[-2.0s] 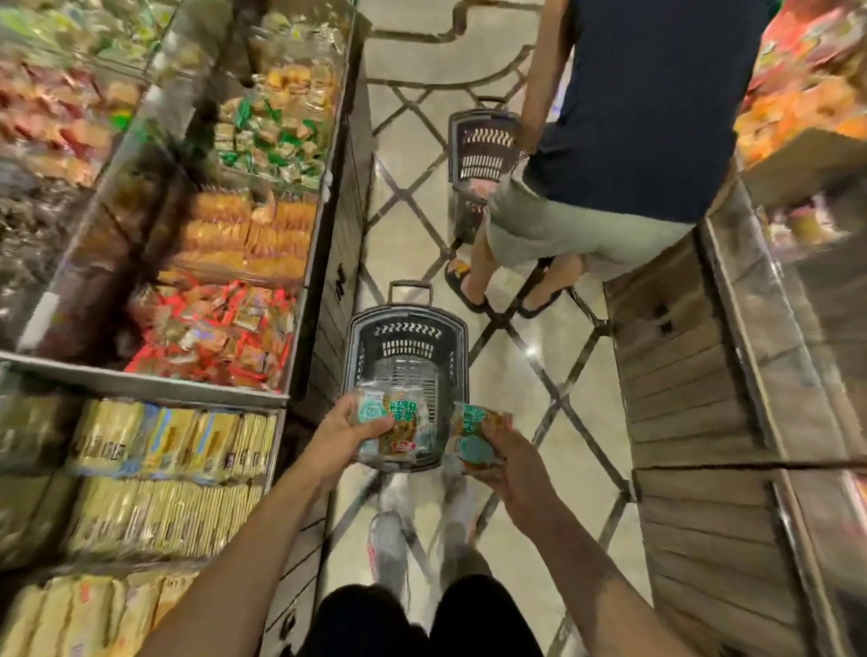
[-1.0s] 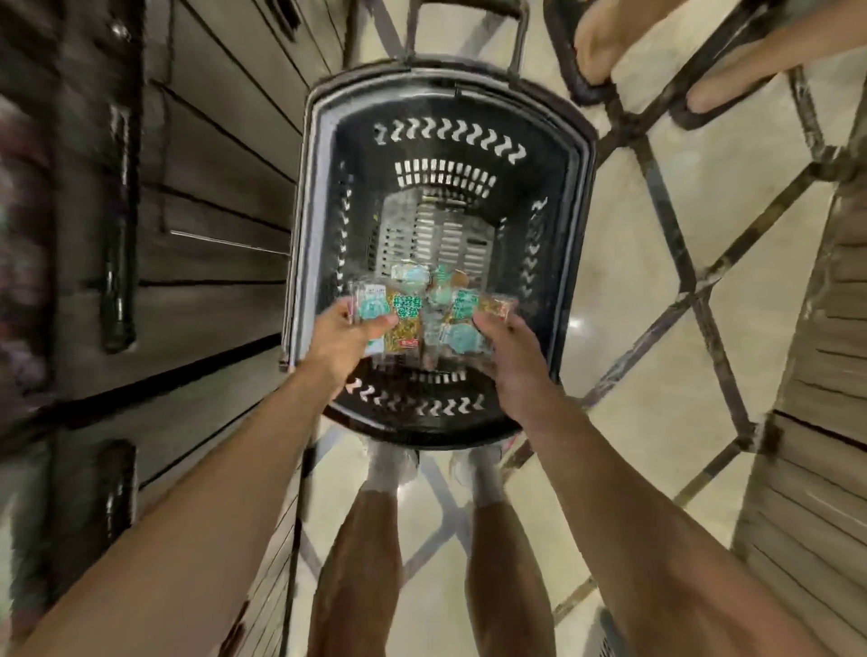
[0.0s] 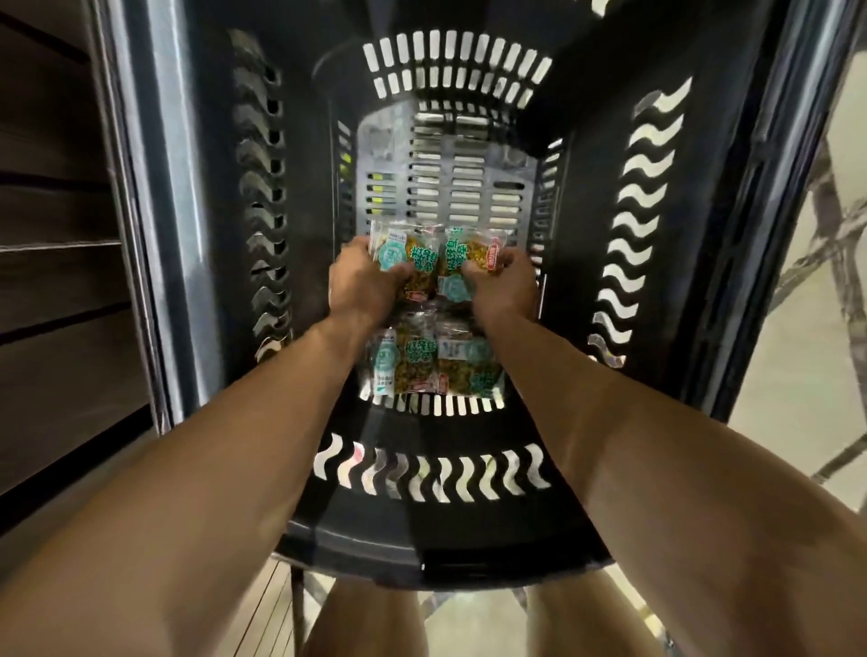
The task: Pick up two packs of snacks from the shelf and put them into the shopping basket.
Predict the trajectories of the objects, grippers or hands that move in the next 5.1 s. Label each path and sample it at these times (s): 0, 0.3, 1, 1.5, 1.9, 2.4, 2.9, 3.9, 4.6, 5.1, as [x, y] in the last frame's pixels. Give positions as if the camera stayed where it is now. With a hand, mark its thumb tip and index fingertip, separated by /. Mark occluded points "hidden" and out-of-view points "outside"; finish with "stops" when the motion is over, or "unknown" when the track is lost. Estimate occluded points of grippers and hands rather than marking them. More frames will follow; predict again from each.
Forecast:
left hand: [409, 264]/[385, 254] [409, 257]/[382, 252] [420, 245]/[369, 254] unknown
right hand: [465, 261]/[487, 254] [470, 262]/[483, 267] [468, 272]/[511, 257] unknown

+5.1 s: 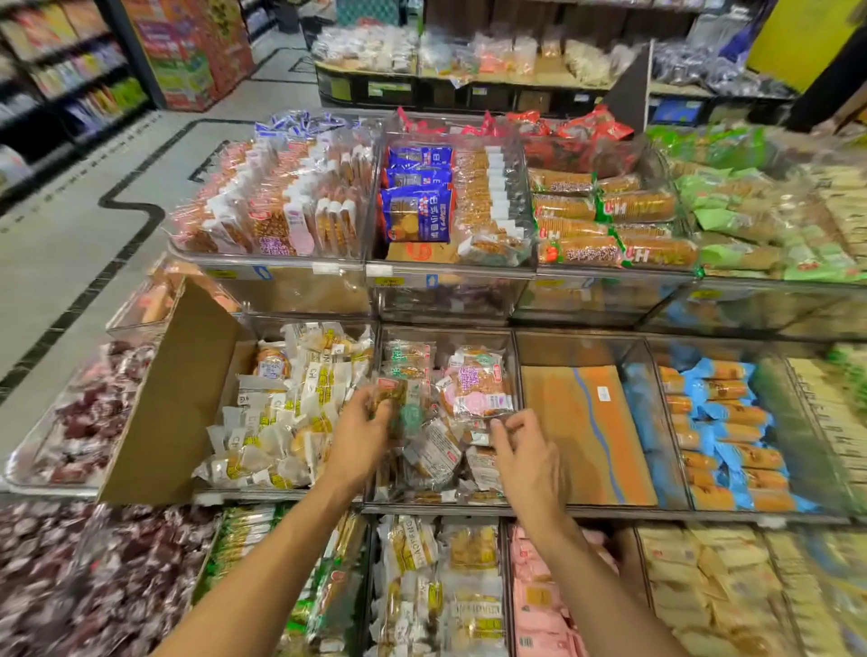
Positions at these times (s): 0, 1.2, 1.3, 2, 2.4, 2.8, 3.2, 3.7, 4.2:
clear snack pack with teal label: [400, 405] [414, 438] [409, 441] [373, 439] stops
clear snack pack with teal label: [409, 377] [409, 377] [409, 377] [409, 377] [409, 377] [409, 377] [409, 377] [409, 377] [409, 398]
left hand: [385, 401]/[392, 395] [418, 435]/[381, 417] [417, 434]/[383, 416] [376, 437]/[360, 436] [375, 441]/[366, 431] [375, 441]/[369, 434] [377, 442]/[364, 437] [375, 440]/[357, 432] [377, 440]/[356, 436]
right hand: [493, 422]/[506, 429] [460, 439]/[457, 426] [461, 437]/[452, 425] [413, 399]/[416, 365] [409, 408]/[411, 373] [405, 424]/[410, 389] [408, 413]/[418, 375] [421, 413]/[410, 370] [405, 422]/[413, 396]

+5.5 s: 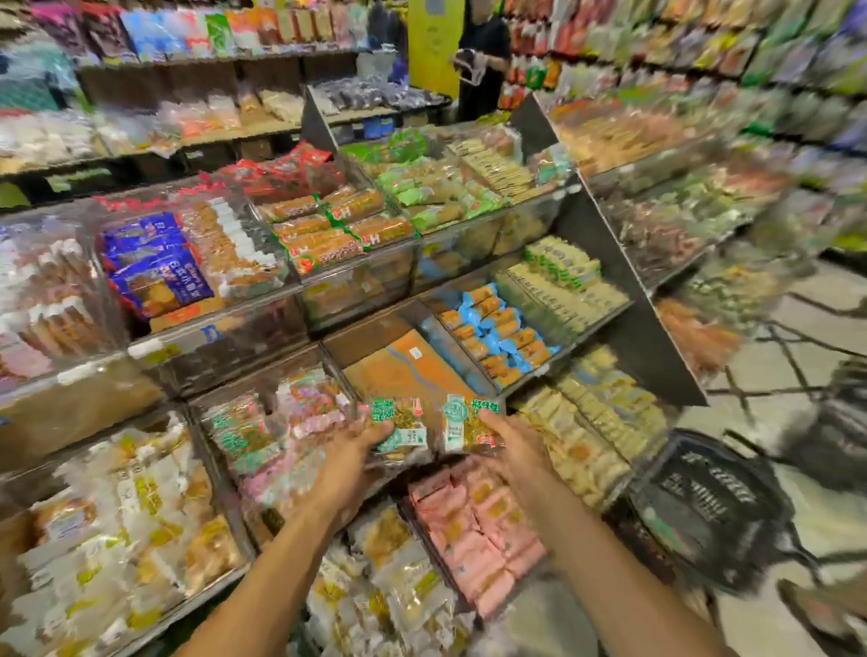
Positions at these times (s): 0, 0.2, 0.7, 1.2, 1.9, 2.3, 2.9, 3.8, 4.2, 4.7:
clear snack pack with teal label: [396, 425] [474, 427] [691, 446] [779, 441] [803, 428] [779, 438] [683, 492] [654, 531] [654, 531] [702, 505]
clear snack pack with teal label: [473, 423] [550, 439] [773, 485] [859, 490] outside [843, 468] [735, 521] [679, 555] [677, 558] [723, 517]
left hand: [396, 419]/[386, 413] [471, 421]/[456, 416] [666, 446]/[654, 449] [762, 441]/[738, 443] [796, 428]/[758, 435] [784, 434]/[738, 443] [681, 494]/[672, 489] [651, 536]/[642, 528] [653, 533]/[636, 523] [715, 490]/[696, 477]
right hand: [472, 413]/[478, 420] [551, 430]/[550, 437] [764, 476]/[753, 483] [857, 489]/[842, 495] outside/[860, 482] [841, 473]/[837, 481] [735, 522]/[736, 531] [678, 553]/[682, 561] [679, 556]/[684, 567] [728, 509]/[743, 508]

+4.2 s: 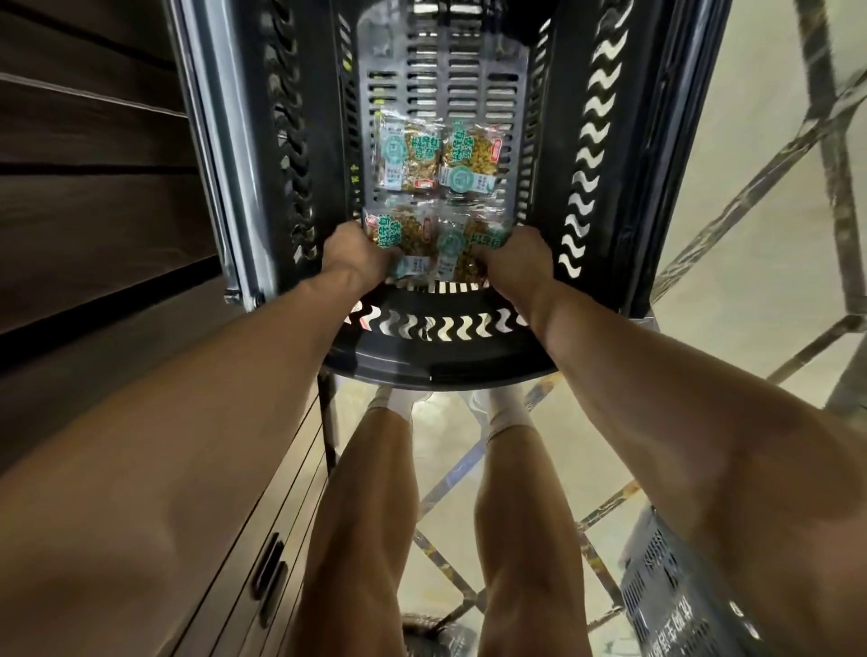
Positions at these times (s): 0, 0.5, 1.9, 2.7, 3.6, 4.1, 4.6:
clear snack pack with teal label: [470, 245] [483, 259] hidden hidden hidden hidden hidden
left hand: [402, 247]/[368, 240] [405, 145]/[327, 90] unknown
right hand: [470, 245]/[490, 242] [486, 212]/[549, 104] unknown

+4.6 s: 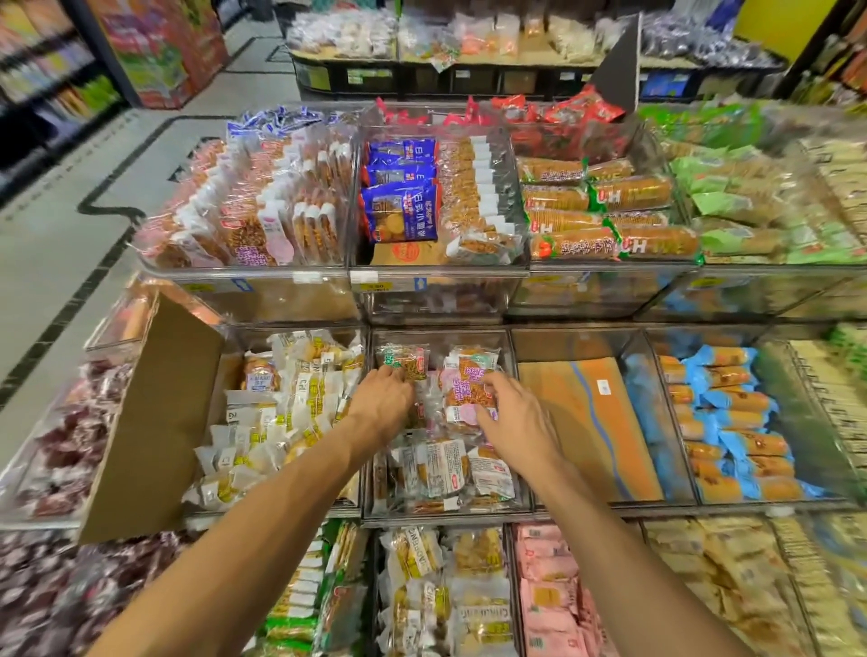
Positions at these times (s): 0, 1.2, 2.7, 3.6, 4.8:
clear snack pack with teal label: [404, 389] [374, 394] [460, 429] outside outside
clear snack pack with teal label: [404, 360] [405, 364] [564, 455] outside outside
left hand: [396, 402]/[402, 393] [375, 389]/[374, 410] [461, 439]/[464, 436] outside outside
right hand: [478, 405]/[484, 380] [410, 377]/[429, 349] [568, 455]/[577, 456] outside outside

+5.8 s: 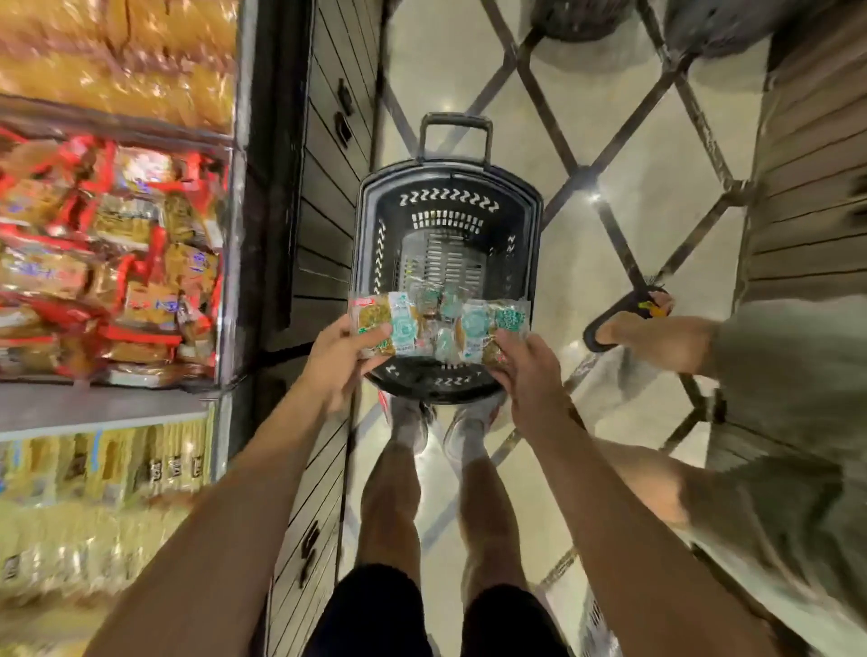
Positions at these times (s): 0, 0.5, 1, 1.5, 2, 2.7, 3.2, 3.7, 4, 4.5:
clear snack pack with teal label: [389, 325] [416, 296] [422, 294] [422, 300] [421, 298] [421, 298] hidden hidden hidden hidden
clear snack pack with teal label: [493, 329] [464, 302] [460, 299] [457, 304] [458, 302] [458, 302] hidden hidden hidden hidden
left hand: [389, 338]/[387, 330] [418, 304]/[406, 296] [419, 297]/[407, 289] [421, 304]/[415, 303] [422, 292]/[407, 275] [402, 74]/outside unknown
right hand: [495, 337]/[500, 344] [465, 304]/[474, 306] [462, 300]/[474, 299] [458, 304]/[465, 309] [457, 303]/[472, 288] [551, 114]/outside unknown

